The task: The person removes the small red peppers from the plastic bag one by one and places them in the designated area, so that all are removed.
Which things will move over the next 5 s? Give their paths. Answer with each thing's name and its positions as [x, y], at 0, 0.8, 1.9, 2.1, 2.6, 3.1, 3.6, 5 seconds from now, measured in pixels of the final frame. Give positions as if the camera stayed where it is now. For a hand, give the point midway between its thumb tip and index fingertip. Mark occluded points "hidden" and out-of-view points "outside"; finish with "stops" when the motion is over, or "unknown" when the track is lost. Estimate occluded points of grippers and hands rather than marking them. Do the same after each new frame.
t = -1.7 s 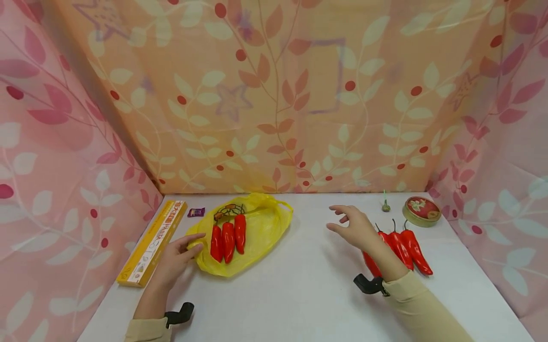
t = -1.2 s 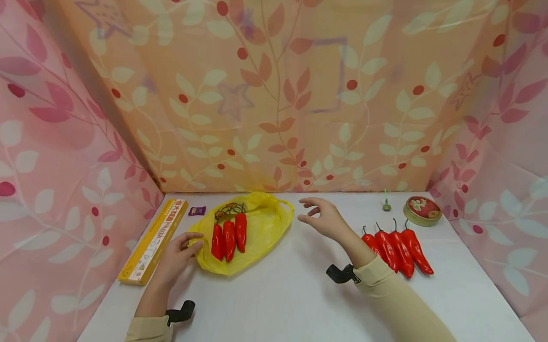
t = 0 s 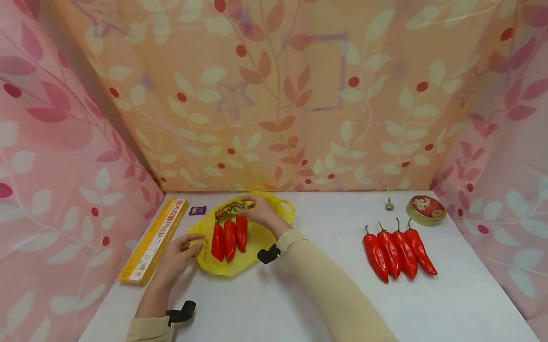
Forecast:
small red pepper: [241, 233] [244, 232] [262, 229] [269, 229] [297, 230] [321, 234] [338, 243] [362, 261]
right hand: [236, 207] [235, 230] [251, 216] [258, 216] [288, 214] [314, 217] [332, 226] [353, 244]

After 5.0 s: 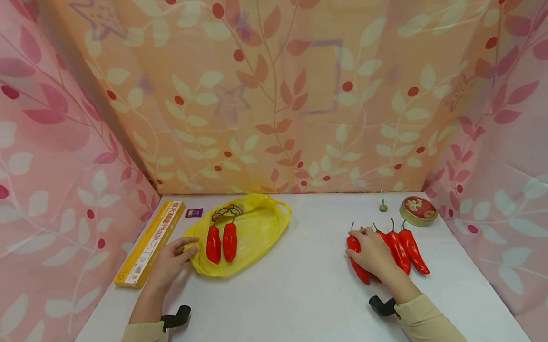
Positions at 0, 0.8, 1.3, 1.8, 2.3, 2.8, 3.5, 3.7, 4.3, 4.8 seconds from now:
right hand: [348, 244] [337, 231] [309, 220] [280, 213] [248, 208] [228, 214] [221, 228] [223, 232] [225, 233] [228, 223]

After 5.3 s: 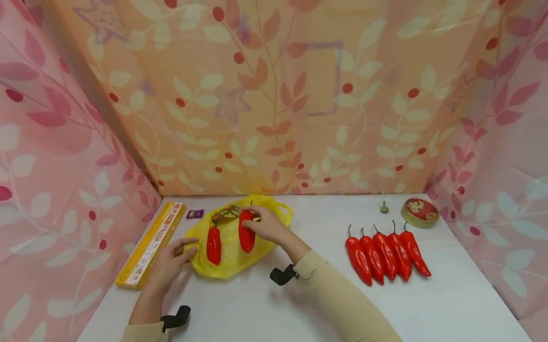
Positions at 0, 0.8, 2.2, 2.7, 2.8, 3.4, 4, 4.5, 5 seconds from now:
small red pepper: [247, 232] [298, 236] [343, 262] stops
small red pepper: [214, 246] [214, 246] [214, 246] [214, 246] [214, 246] [214, 246] [214, 246] [213, 247] [227, 245]
right hand: [239, 217] [292, 221] [336, 246] [327, 233] [321, 230] [266, 215] [217, 221] [204, 241] [217, 234]

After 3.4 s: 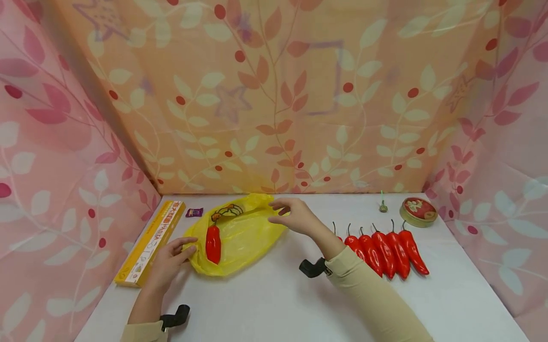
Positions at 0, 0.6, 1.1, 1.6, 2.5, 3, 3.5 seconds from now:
small red pepper: [213, 244] [213, 244] [213, 246] [226, 244] [254, 238] [299, 243] [325, 259]
right hand: [267, 213] [217, 220] [204, 240] [217, 233] [241, 227] [289, 229] [317, 243]

